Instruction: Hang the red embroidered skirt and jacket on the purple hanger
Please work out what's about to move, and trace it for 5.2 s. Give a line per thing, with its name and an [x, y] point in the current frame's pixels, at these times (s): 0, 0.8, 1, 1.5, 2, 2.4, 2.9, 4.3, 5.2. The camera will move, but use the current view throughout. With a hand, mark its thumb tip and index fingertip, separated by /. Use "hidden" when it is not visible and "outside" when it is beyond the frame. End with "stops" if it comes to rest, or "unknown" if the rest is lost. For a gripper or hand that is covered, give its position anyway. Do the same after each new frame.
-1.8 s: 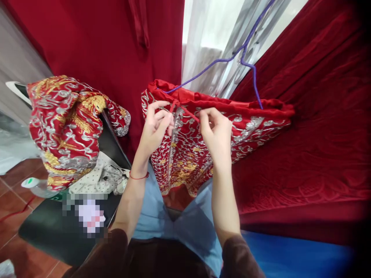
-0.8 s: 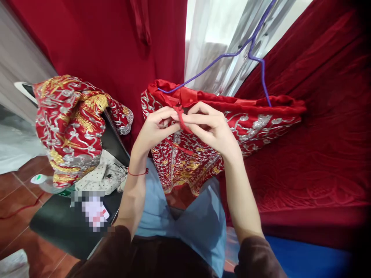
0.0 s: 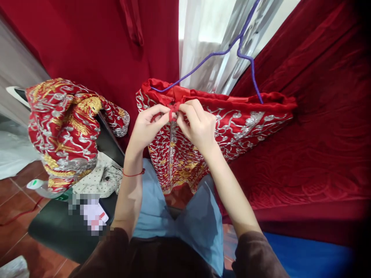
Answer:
red embroidered skirt: [188, 151] [194, 143] [194, 139] [206, 144] [194, 145] [179, 169] [179, 169] [202, 159] [194, 162]
red and gold embroidered jacket: [68, 127] [68, 127] [68, 127] [68, 127] [68, 127] [68, 127] [51, 150] [123, 131] [119, 133]
left hand: [175, 112]/[172, 117] [152, 87]/[149, 89] [150, 88]/[149, 73] [157, 75]/[151, 73] [158, 112]/[146, 81] [81, 140]/[10, 109] [17, 112]/[29, 112] [96, 56]/[94, 62] [168, 79]/[153, 68]
right hand: [180, 112]/[174, 108] [218, 106]/[215, 102] [249, 115]/[263, 95] [312, 94]/[296, 101] [220, 98]/[229, 77] [110, 141]/[103, 134] [58, 136]/[35, 95] [150, 98]/[160, 83] [259, 19]/[231, 54]

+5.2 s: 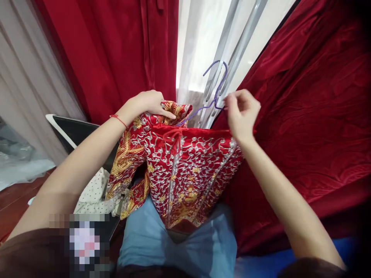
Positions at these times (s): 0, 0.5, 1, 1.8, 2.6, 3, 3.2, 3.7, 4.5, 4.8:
red and gold embroidered jacket: [132, 151] [136, 159] [136, 168] [172, 120] [191, 113] [196, 115] [195, 114] [180, 111] [177, 119] [174, 133]
left hand: [173, 116]/[162, 109] [202, 111]/[188, 110] [200, 114]/[189, 116] [194, 106]/[186, 104] [181, 96]/[172, 92] [192, 108]/[191, 103] [179, 105]/[178, 100] [166, 107]/[162, 93] [153, 129]/[149, 128] [171, 155]/[163, 157]
right hand: [217, 99]/[208, 108] [206, 110]/[208, 127] unknown

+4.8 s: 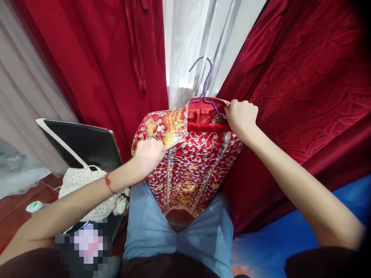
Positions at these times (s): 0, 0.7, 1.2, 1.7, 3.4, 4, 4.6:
red embroidered skirt: [188, 170] [188, 170] [199, 167] [200, 164] [194, 172] stops
red and gold embroidered jacket: [168, 127] [169, 138] [174, 141] [171, 137] [173, 140] [183, 139] [180, 141]
left hand: [166, 148]/[159, 151] [222, 112]/[214, 115] [219, 130]/[216, 114] [219, 125]/[213, 115] [202, 140]/[211, 126] [199, 159]/[204, 149] [200, 163]/[203, 152]
right hand: [224, 105]/[228, 109] [231, 122]/[228, 117] [271, 118]/[262, 118] [256, 162]/[255, 163] [232, 186]/[226, 188] [276, 205]/[275, 208] [215, 210]/[217, 210]

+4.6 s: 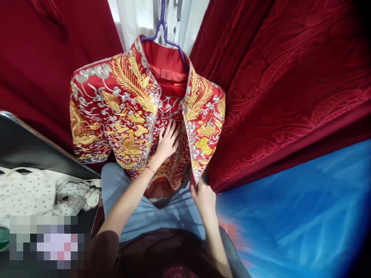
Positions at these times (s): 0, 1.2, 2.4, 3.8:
red embroidered skirt: [171, 154] [157, 181] stops
red and gold embroidered jacket: [152, 116] [155, 117] [158, 120] [161, 119]
left hand: [178, 141]/[180, 127] [158, 141]/[159, 138] [164, 153]/[159, 151] [139, 170]/[138, 171]
right hand: [194, 185]/[196, 183] [232, 114]/[215, 119] [225, 126]/[236, 115] unknown

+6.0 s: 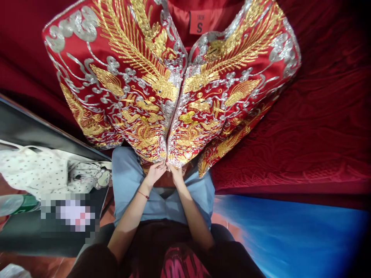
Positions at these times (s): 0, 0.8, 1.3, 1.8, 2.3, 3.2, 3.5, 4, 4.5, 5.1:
red and gold embroidered jacket: [174, 100] [174, 100] [179, 101] [178, 99] [178, 100] [174, 99] [174, 105] [174, 105] [169, 109] [170, 107]
right hand: [167, 164]/[171, 157] [167, 165]/[171, 157] [170, 161]/[174, 158] [168, 162]/[169, 169] [169, 162]/[169, 166] [171, 140]/[171, 144] [168, 143]/[168, 150] [174, 129]/[170, 134] [185, 69]/[170, 95] [265, 45]/[284, 22]

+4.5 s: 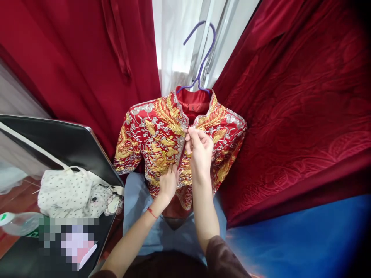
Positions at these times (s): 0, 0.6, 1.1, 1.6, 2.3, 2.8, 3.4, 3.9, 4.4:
left hand: [178, 169]/[178, 169] [141, 114]/[135, 104] [138, 98]/[138, 98] [151, 110]/[145, 109] [175, 101]/[167, 108] [175, 103]/[167, 109] [175, 103]/[168, 108] stops
right hand: [191, 125]/[184, 133] [220, 117]/[228, 108] [235, 117]/[235, 121] [224, 116]/[228, 120] [203, 116]/[214, 106] [185, 127]/[186, 130] [190, 122]/[186, 131] [185, 137]/[183, 144] [178, 165]/[177, 172]

